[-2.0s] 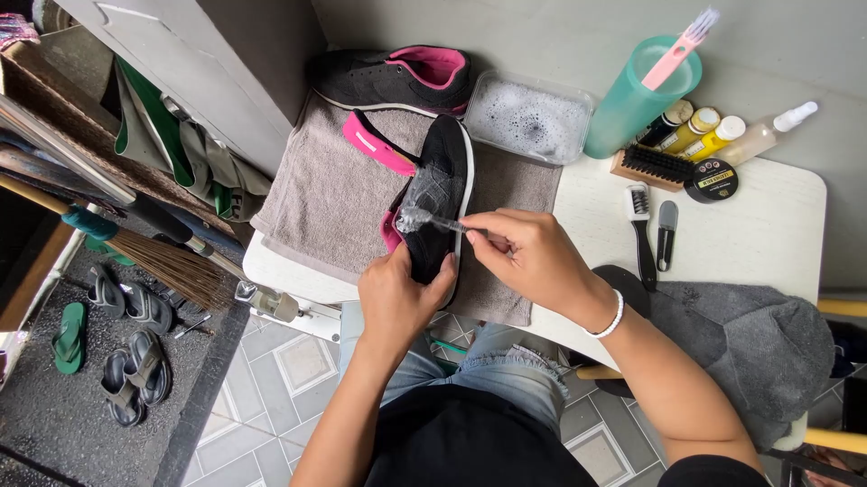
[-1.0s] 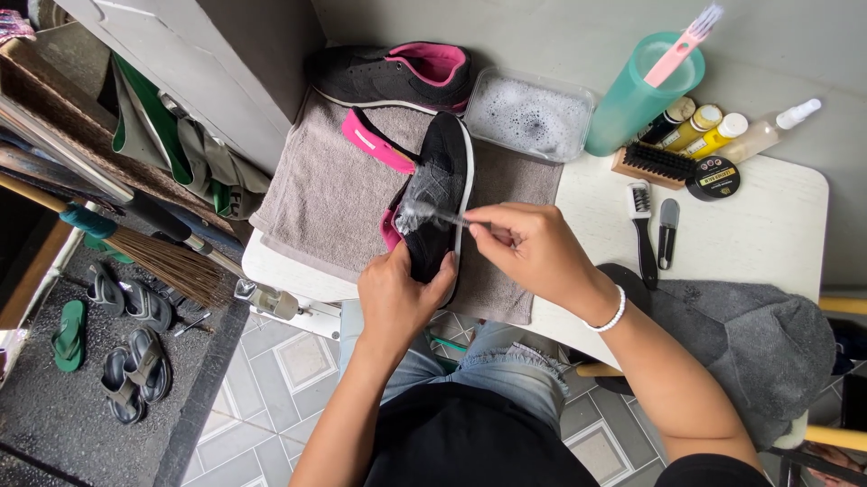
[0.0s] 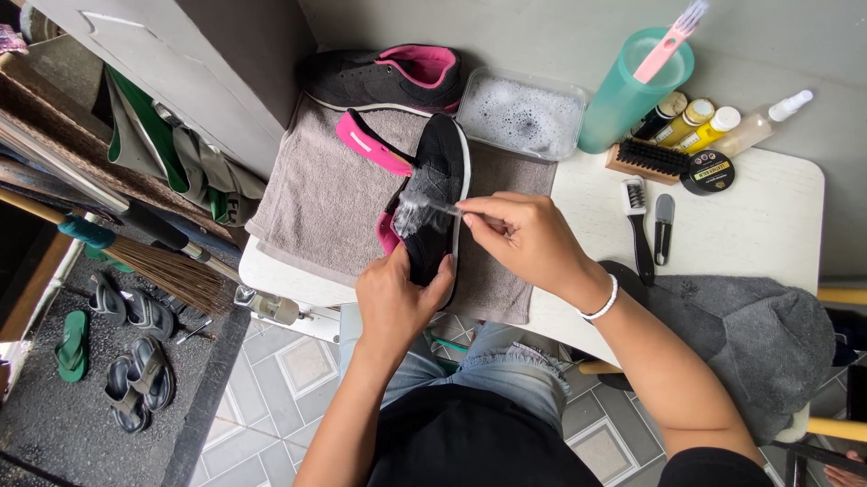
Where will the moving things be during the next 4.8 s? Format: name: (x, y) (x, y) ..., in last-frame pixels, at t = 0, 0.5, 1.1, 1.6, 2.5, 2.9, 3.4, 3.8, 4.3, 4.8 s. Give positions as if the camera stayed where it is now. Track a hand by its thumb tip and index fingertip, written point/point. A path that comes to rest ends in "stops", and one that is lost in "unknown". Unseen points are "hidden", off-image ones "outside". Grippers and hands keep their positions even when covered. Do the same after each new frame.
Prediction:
clear gray toothbrush: (448, 208) (445, 220) (530, 136) (557, 131) (438, 246) (436, 241) (439, 253) (439, 254) (442, 243) (448, 221)
right hand: (472, 216)/(455, 207) (470, 228)/(453, 221) (547, 151)/(534, 143) (567, 144)/(563, 147) (459, 258)/(445, 251) (455, 250)/(441, 243) (461, 263)/(447, 255) (463, 264)/(449, 257) (461, 254)/(447, 241) (468, 233)/(456, 226)

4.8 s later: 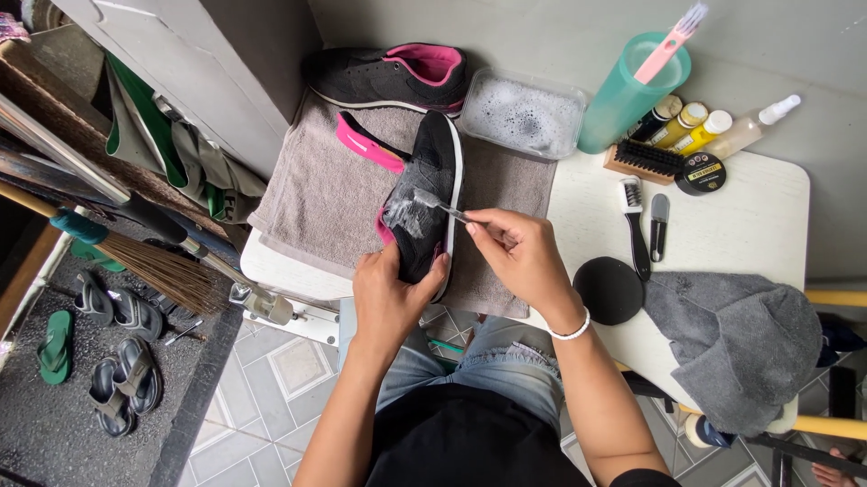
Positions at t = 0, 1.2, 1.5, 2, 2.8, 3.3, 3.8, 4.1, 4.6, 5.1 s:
clear gray toothbrush: (455, 214) (448, 236) (450, 236) (458, 226) (450, 231) (456, 223) (454, 219) (451, 210) (442, 226) (453, 207)
right hand: (476, 226)/(463, 219) (465, 250)/(455, 240) (466, 250)/(457, 238) (474, 242)/(465, 231) (463, 241)/(454, 231) (471, 237)/(460, 226) (472, 232)/(459, 221) (470, 222)/(458, 214) (459, 237)/(448, 229) (471, 213)/(460, 213)

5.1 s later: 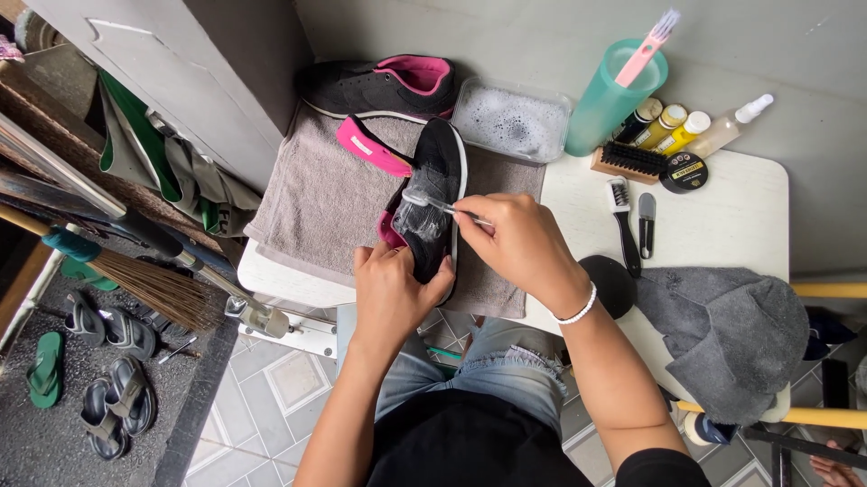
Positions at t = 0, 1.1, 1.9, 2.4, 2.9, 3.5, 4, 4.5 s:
clear gray toothbrush: (448, 208) (445, 255) (549, 185) (517, 189) (536, 148) (545, 139) (451, 231) (460, 215)
left hand: (452, 262)/(418, 279) (443, 262)/(410, 279) (443, 261)/(411, 275) (444, 263)/(411, 277) (443, 263)/(408, 274) (440, 260)/(401, 263) (441, 262)/(404, 271) (445, 263)/(409, 276)
right hand: (466, 213)/(456, 214) (457, 272)/(449, 266) (556, 215)/(556, 194) (535, 213)/(513, 205) (549, 164)/(541, 158) (555, 148)/(546, 134) (477, 240)/(457, 227) (484, 222)/(465, 214)

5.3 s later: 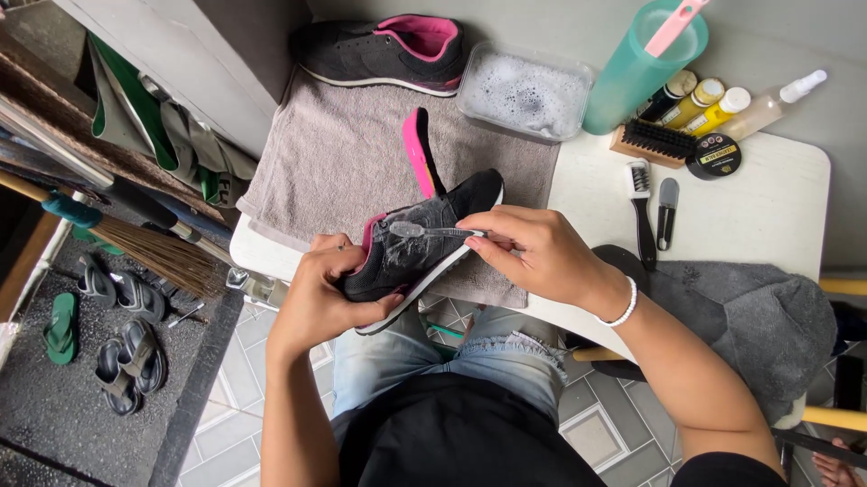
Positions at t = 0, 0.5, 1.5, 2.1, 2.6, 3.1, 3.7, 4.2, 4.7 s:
black and pink sneaker: (424, 241) (416, 242) (415, 241) (414, 239) (414, 240) (414, 240) (417, 235) (420, 205) (428, 211)
clear gray toothbrush: (447, 233) (428, 253) (422, 268) (433, 248) (441, 247) (455, 236) (478, 211) (573, 126) (565, 117)
left hand: (394, 297)/(348, 292) (394, 298)/(352, 291) (396, 299)/(352, 293) (391, 299)/(350, 294) (392, 301)/(355, 295) (393, 300)/(356, 296) (397, 299)/(349, 304) (441, 262)/(406, 287) (458, 285)/(418, 287)
right hand: (475, 237)/(459, 227) (454, 255)/(438, 252) (447, 272)/(431, 267) (460, 252)/(444, 249) (471, 252)/(459, 253) (483, 239)/(473, 238) (509, 222)/(499, 217) (582, 142)/(578, 130) (573, 136)/(572, 125)

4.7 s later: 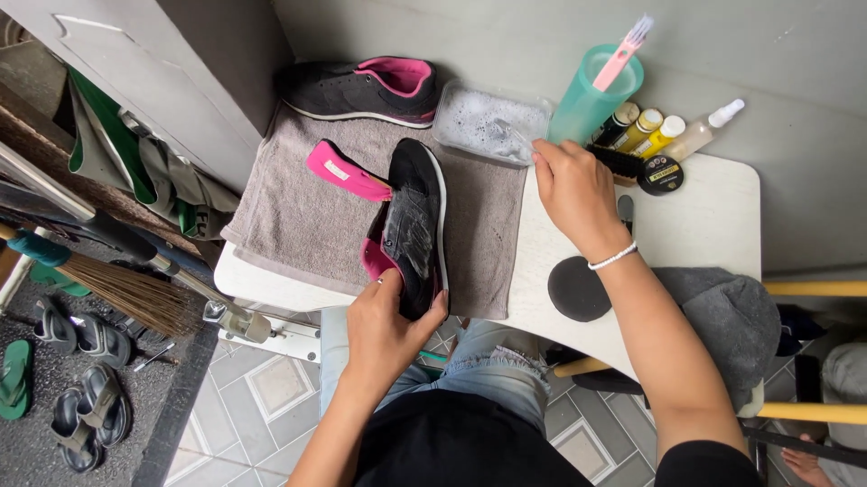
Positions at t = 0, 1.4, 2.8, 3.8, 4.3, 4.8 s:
black and pink sneaker: (410, 229) (407, 228) (395, 228) stops
clear gray toothbrush: (528, 141) (445, 228) (442, 242) (444, 273) (440, 258) (432, 250)
right hand: (537, 157)/(535, 148) (467, 241)/(453, 232) (465, 253)/(453, 252) (463, 274)/(453, 274) (460, 265)/(451, 263) (452, 258)/(441, 260)

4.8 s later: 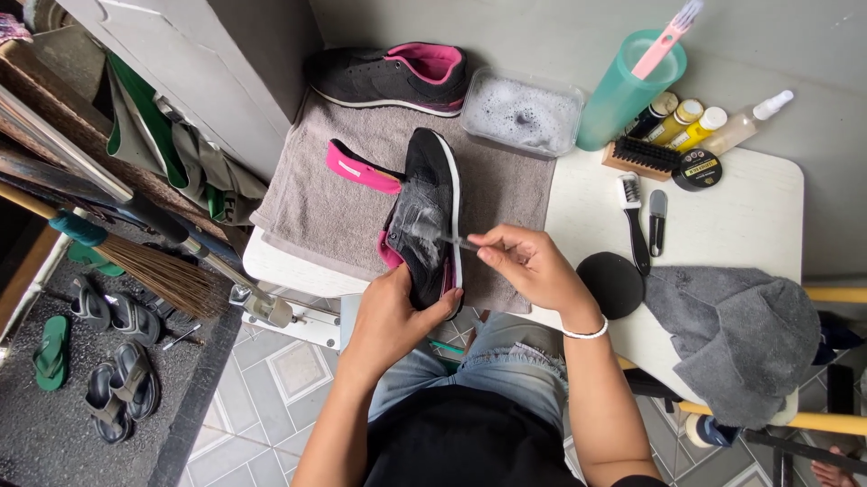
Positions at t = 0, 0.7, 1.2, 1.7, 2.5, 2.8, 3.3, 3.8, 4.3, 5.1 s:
clear gray toothbrush: (461, 242) (455, 224) (457, 201) (454, 217) (466, 189) (463, 215) (459, 223) (467, 209) (467, 196) (458, 205)
right hand: (480, 251)/(469, 252) (477, 227)/(467, 230) (484, 206)/(475, 209) (478, 215)/(471, 222) (492, 196)/(484, 203) (490, 211)/(482, 221) (481, 218)/(474, 229) (493, 206)/(487, 218) (492, 196)/(484, 202) (480, 206)/(473, 216)

